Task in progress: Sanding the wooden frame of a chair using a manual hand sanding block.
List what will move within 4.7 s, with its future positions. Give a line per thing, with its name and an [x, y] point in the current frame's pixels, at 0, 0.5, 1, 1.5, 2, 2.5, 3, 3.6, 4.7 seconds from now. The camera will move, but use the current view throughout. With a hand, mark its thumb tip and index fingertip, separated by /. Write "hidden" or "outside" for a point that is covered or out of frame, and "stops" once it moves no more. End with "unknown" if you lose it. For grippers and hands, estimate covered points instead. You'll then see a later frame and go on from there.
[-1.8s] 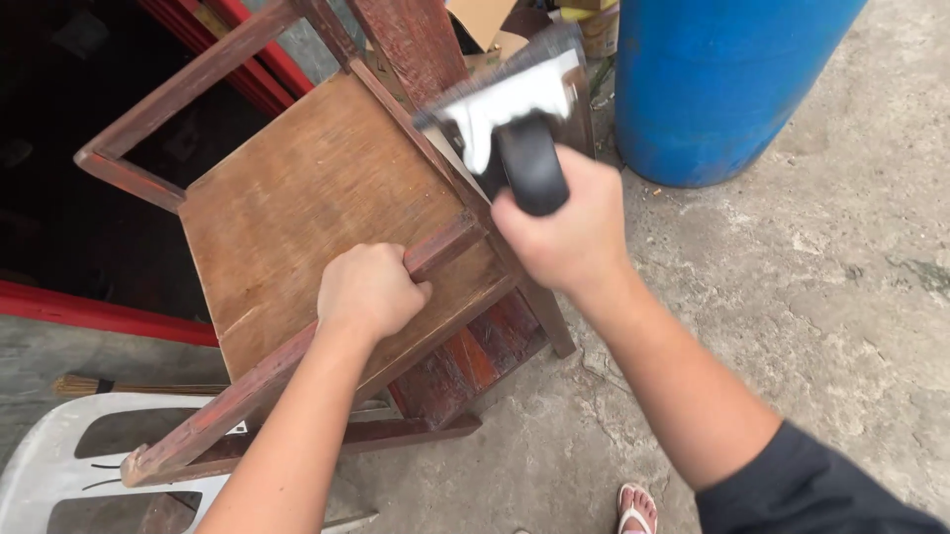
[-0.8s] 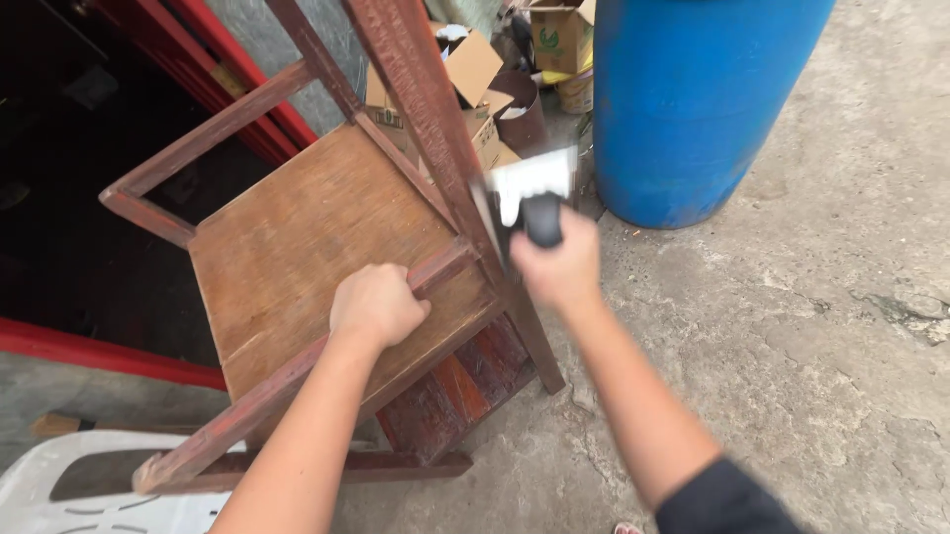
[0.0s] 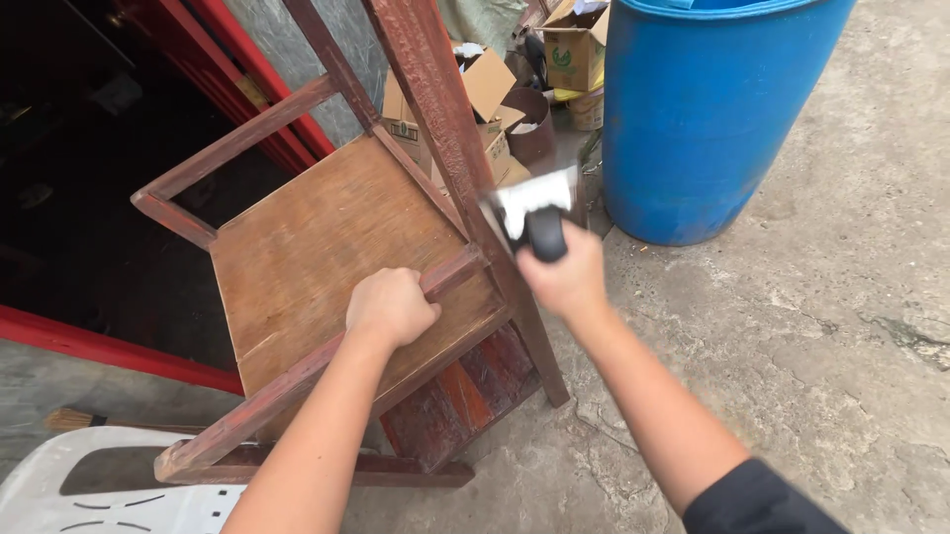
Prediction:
black hand sanding block with sandpaper: [539, 225] [719, 311] [635, 390] outside outside [506, 27] [430, 65] outside [479, 189]
left hand: [427, 311]/[410, 303] [419, 313]/[410, 300] [418, 304]/[413, 296] [420, 301]/[418, 298] [422, 300]/[417, 296] [425, 304]/[419, 298] [419, 304]/[416, 297] [427, 301]/[421, 294] [428, 296]/[428, 291]
right hand: [524, 258]/[535, 252] [690, 305]/[695, 318] [608, 377]/[614, 389] outside/[483, 19] [483, 58]/[499, 78] [488, 84]/[499, 100] [446, 121]/[462, 122] [430, 3]/[455, 15] [477, 186]/[492, 196]

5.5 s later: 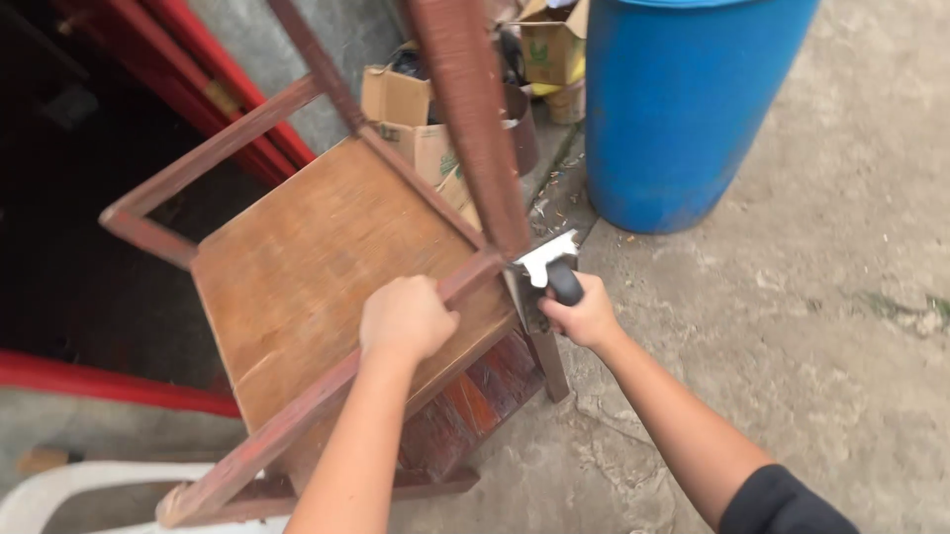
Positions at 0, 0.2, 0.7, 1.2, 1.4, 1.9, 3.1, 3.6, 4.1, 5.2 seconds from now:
black hand sanding block with sandpaper: [549, 282] [509, 191] [599, 356] [633, 429] [564, 372] [544, 289] outside outside outside outside
left hand: [446, 321]/[432, 314] [452, 321]/[433, 316] [446, 315]/[426, 307] [449, 316]/[438, 307] [468, 291]/[446, 297] [466, 282]/[450, 300] [558, 453]/[547, 459] [576, 478]/[570, 475] [558, 459]/[564, 450] [558, 528]/outside
right hand: [541, 302]/[552, 304] [519, 247]/[529, 239] [597, 370]/[603, 371] [610, 440]/[618, 436] [527, 401]/[555, 386] [483, 308]/[498, 296] outside outside outside [659, 528]/outside

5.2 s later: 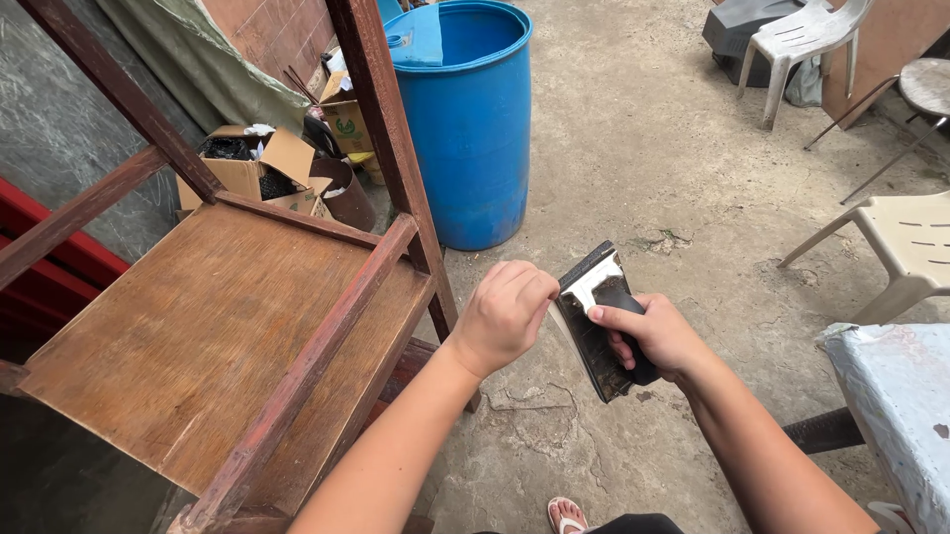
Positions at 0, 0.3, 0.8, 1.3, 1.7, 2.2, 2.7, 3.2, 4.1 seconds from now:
black hand sanding block with sandpaper: [603, 322] [614, 330] [609, 326] [607, 324] [603, 330] [603, 329] [600, 331] [557, 330] [464, 289]
left hand: [550, 297]/[552, 292] [560, 328]/[563, 322] [562, 302]/[559, 295] [570, 312]/[566, 313] [570, 313]/[562, 323] [572, 318]/[561, 323] [524, 255]/[532, 279] [543, 295]/[522, 300] [403, 238]/[374, 273]
right hand: [595, 310]/[621, 335] [604, 324]/[632, 347] [603, 344]/[628, 363] [596, 364]/[621, 370] [598, 373]/[627, 377] [600, 371]/[632, 374] [601, 386]/[614, 373] [562, 372]/[570, 353] [464, 293]/[466, 287]

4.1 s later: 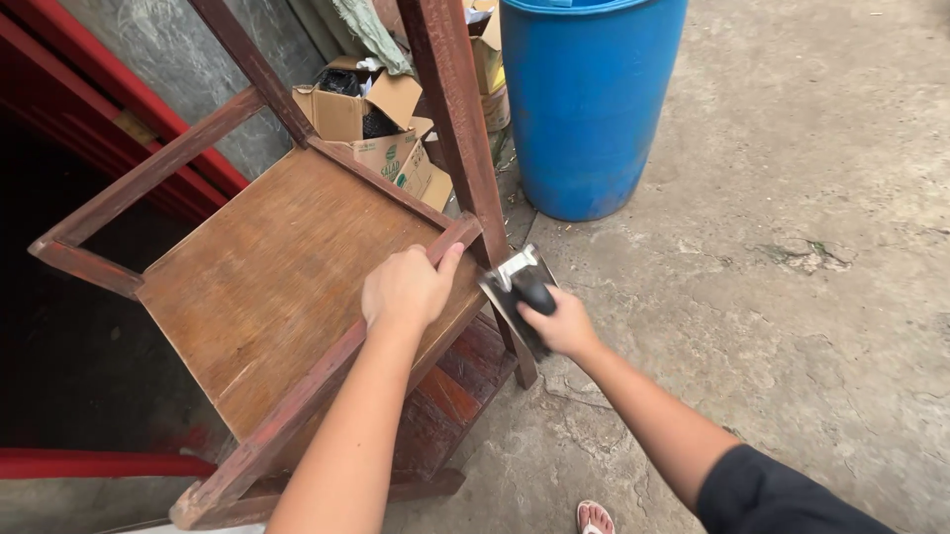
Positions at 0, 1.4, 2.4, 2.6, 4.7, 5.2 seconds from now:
black hand sanding block with sandpaper: [524, 300] [517, 270] [459, 263] [492, 272] [477, 246] [475, 246]
left hand: [456, 244]/[421, 273] [457, 241]/[430, 268] [456, 278]/[477, 275] [454, 255]/[467, 263] [430, 238]/[459, 246] [429, 236]/[460, 243]
right hand: [523, 305]/[528, 297] [466, 298]/[484, 258] [457, 303]/[449, 292] [423, 153]/[426, 141] unknown

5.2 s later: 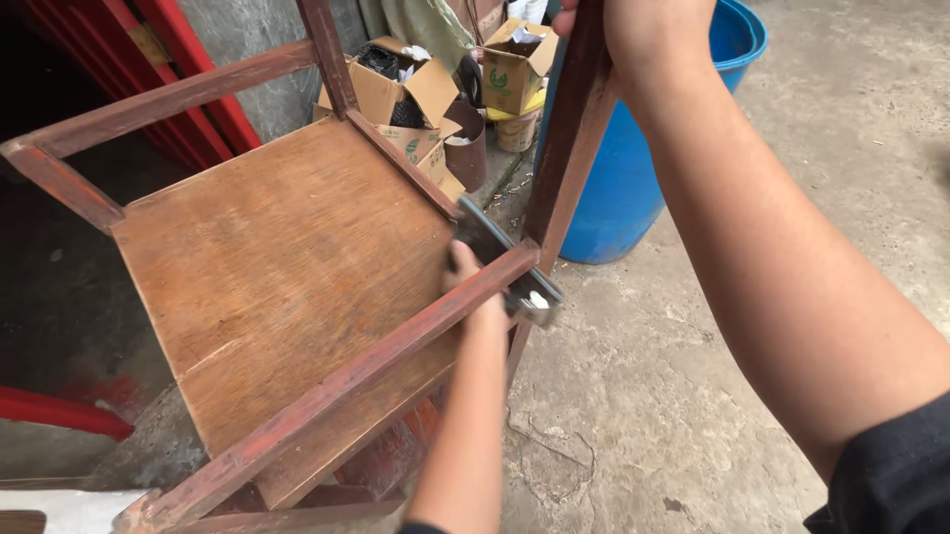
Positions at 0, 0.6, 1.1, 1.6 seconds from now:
black hand sanding block with sandpaper: [502, 264] [534, 289] [494, 247] [487, 230]
left hand: [457, 242]/[486, 257] [482, 264]/[493, 273] [456, 232]/[472, 253] [447, 215]/[465, 239]

